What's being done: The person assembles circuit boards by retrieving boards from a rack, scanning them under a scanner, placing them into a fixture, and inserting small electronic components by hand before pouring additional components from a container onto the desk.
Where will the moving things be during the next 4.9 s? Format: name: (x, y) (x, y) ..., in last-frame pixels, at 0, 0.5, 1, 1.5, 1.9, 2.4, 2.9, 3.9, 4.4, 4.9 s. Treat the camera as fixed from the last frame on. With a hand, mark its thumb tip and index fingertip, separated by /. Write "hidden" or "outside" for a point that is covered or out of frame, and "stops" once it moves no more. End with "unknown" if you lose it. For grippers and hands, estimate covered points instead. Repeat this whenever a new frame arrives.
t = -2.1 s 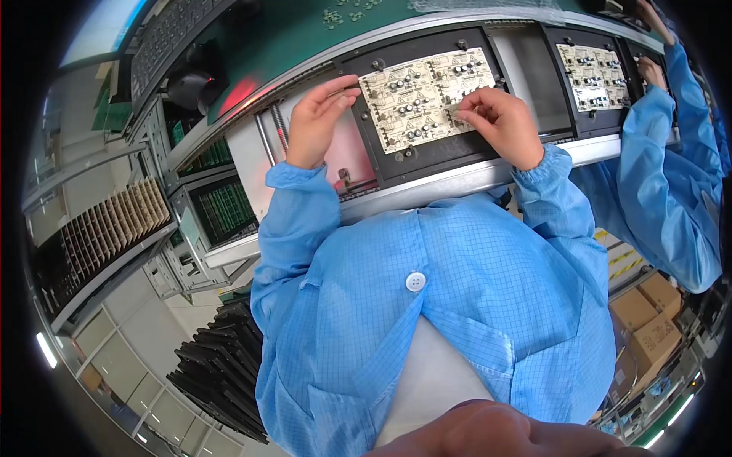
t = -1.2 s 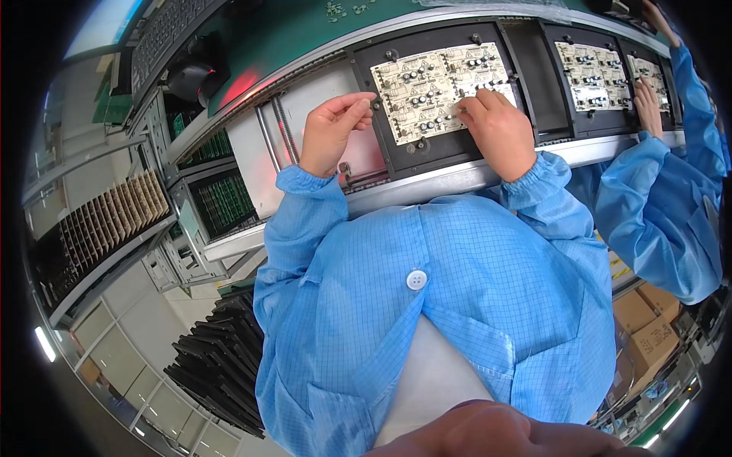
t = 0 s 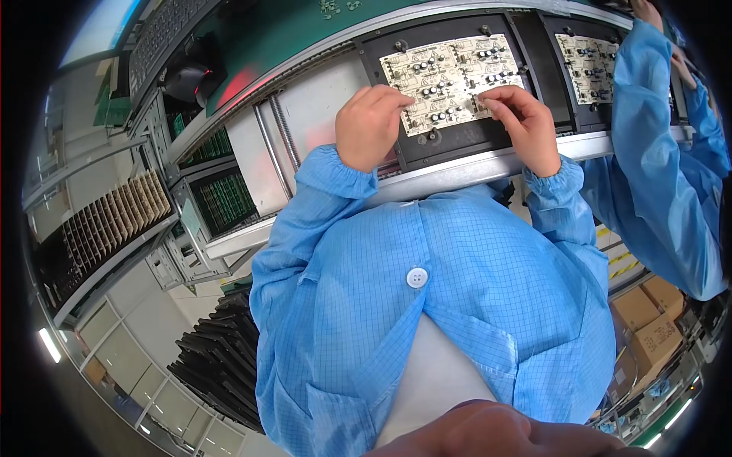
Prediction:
black board fixture tray: hidden hidden hidden hidden hidden hidden (205, 391) (206, 425) (200, 408) (185, 268)
small electronic component: (412, 102) (409, 103) (397, 112) (403, 124) (401, 123) (419, 127) hidden hidden hidden hidden
left hand: (399, 109)/(409, 104) (394, 107)/(408, 101) (389, 114)/(394, 99) (393, 123)/(398, 109) (393, 127)/(397, 117) (412, 130)/(415, 127) (416, 138)/(421, 135) (194, 385)/(183, 398) (203, 385)/(184, 400) (237, 263)/(226, 240)
right hand: (490, 103)/(483, 94) (494, 112)/(494, 106) (486, 116)/(486, 110) (490, 110)/(490, 98) (383, 16)/outside (411, 29)/(412, 13) (406, 39)/(406, 26) (394, 62)/(389, 54) (405, 68)/(400, 64) (317, 241)/(267, 218)

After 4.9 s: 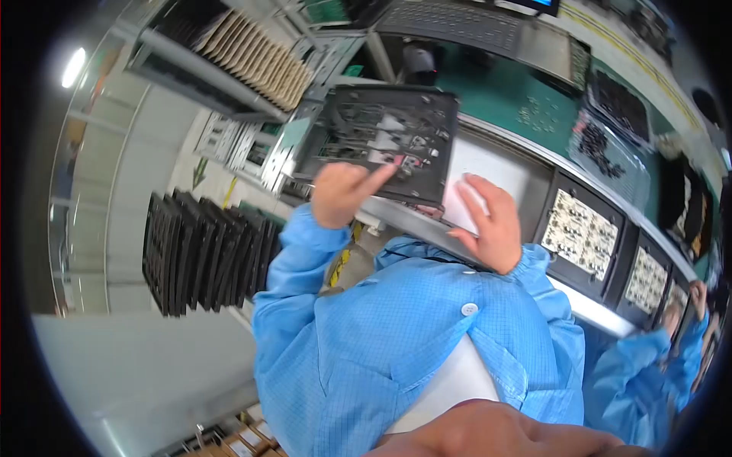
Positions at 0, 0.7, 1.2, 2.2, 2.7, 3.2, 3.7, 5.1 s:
black board fixture tray: (383, 143) (448, 170) (458, 172) (472, 183) stops
cream circuit board panel: hidden (215, 28) (208, 31) (447, 141) (431, 100) (434, 102) (478, 179) (476, 177)
left hand: (365, 190)/(389, 168) (389, 167)/(387, 144) (198, 45)/(198, 40) (379, 111)/(384, 113) (386, 83)/(389, 79) (390, 82)/(391, 78) (411, 158)/(412, 154) (434, 156)/(441, 143)
right hand: (453, 232)/(458, 186) (474, 237)/(473, 226) (491, 233)/(491, 227) (515, 150)/(506, 140) (475, 124)/(478, 115) (475, 129)/(479, 118) (511, 222)/(520, 209) (522, 197)/(527, 193)

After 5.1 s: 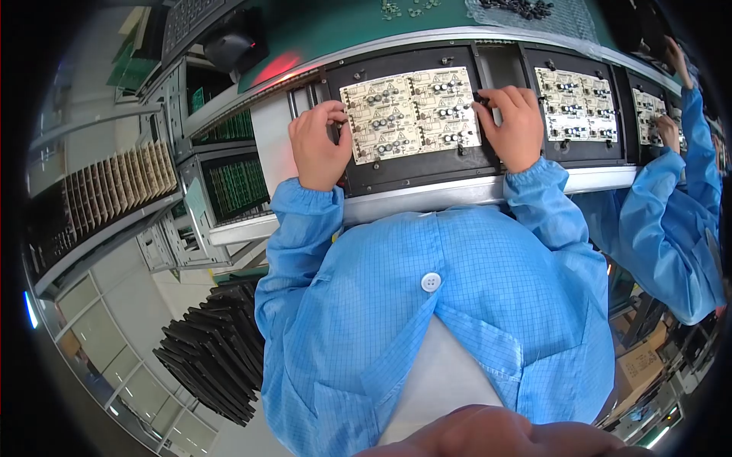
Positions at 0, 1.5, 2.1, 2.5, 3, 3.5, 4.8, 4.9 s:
small electronic component: hidden (400, 18) (384, 19) (391, 76) (411, 97) (413, 101) hidden hidden
small electronic component: hidden hidden (438, 11) (457, 65) (445, 70) (448, 70) (422, 118) (422, 119)
left hand: (345, 124)/(340, 105) (398, 20)/(389, 12) (380, 20)/(372, 15) (386, 73)/(393, 72) (402, 101)/(404, 94) (409, 106)/(412, 103) (390, 107)/(390, 106) (394, 107)/(394, 107)
right hand: (483, 103)/(486, 97) (446, 30)/(446, 17) (439, 11)/(447, 7) (471, 64)/(455, 63) (452, 75)/(440, 70) (452, 72)/(439, 64) (428, 125)/(430, 118) (429, 126)/(429, 119)

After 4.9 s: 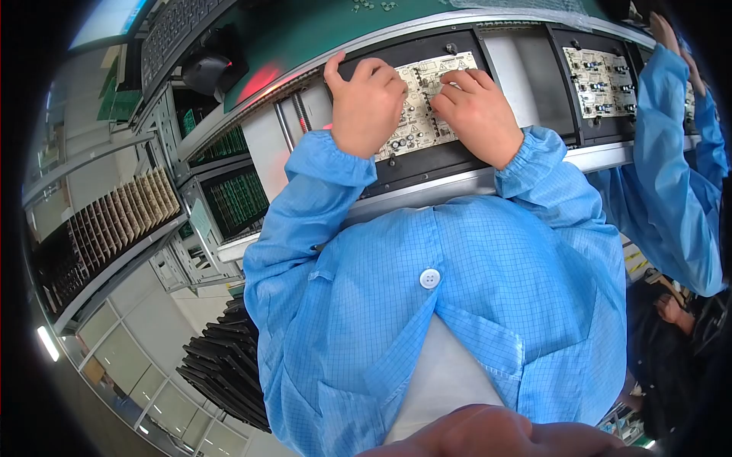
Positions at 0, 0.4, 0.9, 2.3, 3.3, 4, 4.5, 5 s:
small electronic component: hidden hidden (449, 33) (386, 98) hidden hidden hidden hidden
small electronic component: hidden hidden hidden hidden (389, 84) (405, 122) (407, 124) (419, 99)
left hand: (399, 94)/(399, 94) (410, 98)/(412, 94) (443, 135)/(444, 134) (365, 11)/(361, 12) (380, 88)/(384, 81) (382, 117)/(382, 108) (396, 139)/(392, 130) (411, 150)/(412, 149)
right hand: (441, 112)/(441, 104) (401, 3)/outside (455, 37)/(461, 34) (392, 101)/(396, 93) (396, 92)/(395, 82) (409, 124)/(412, 116) (414, 124)/(413, 115) (424, 104)/(429, 97)

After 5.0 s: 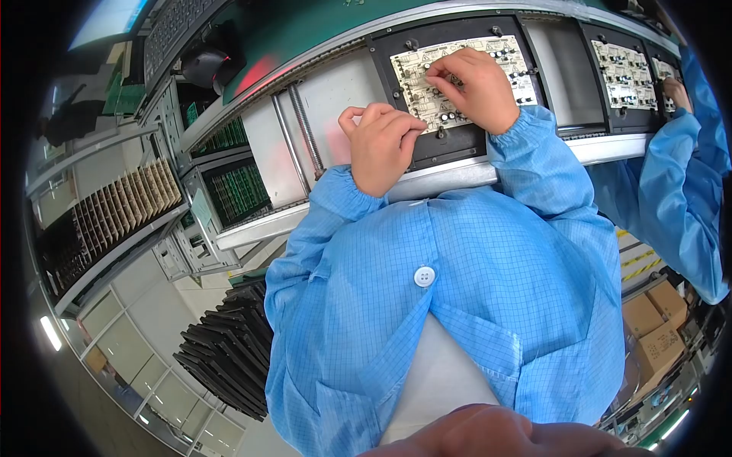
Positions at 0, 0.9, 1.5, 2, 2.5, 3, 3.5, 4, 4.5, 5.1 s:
black board fixture tray: (213, 386) (213, 386) (213, 386) (183, 330) (333, 116) (342, 120) (339, 119) (353, 114) stops
cream circuit board panel: hidden hidden hidden hidden (84, 247) (84, 247) (88, 261) (93, 214) (249, 131) (237, 98)
left hand: (418, 130)/(420, 129) (423, 132)/(433, 128) (199, 336)/(188, 339) (212, 334)/(191, 328) (370, 171)/(371, 143) (288, 172)/(273, 156) (102, 251)/(97, 250) (116, 249)/(107, 241) (219, 179)/(218, 185) (209, 116)/(205, 117)
right hand: (432, 81)/(437, 73) (431, 85)/(437, 77) (425, 85)/(431, 80) (408, 108)/(411, 100) (410, 161)/(398, 154) (405, 168)/(395, 163) (405, 170)/(398, 162) (366, 120)/(366, 117) (318, 48)/(311, 63) (274, 81)/(272, 75)

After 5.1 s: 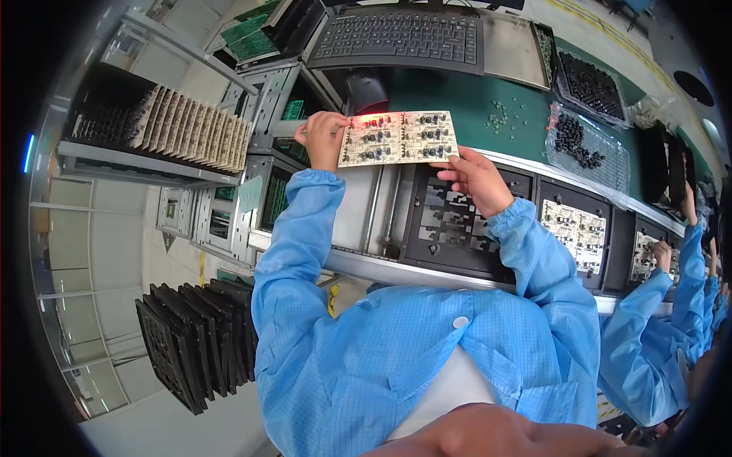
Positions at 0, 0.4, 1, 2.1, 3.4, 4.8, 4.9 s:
cream circuit board panel: (398, 138) (400, 135) (483, 215) (483, 217) (484, 217) (474, 216) (471, 215)
left hand: (345, 127)/(345, 124) (345, 123)/(347, 120) (411, 225)/(411, 223) (448, 242)/(450, 230) (455, 176)/(462, 170) (442, 179)/(449, 175) (441, 177)/(449, 174)
right hand: (452, 156)/(442, 146) (455, 157)/(443, 145) (518, 255)/(522, 236) (526, 248)/(530, 233) (530, 233)/(536, 220) (515, 227)/(515, 216) (512, 229)/(512, 220)

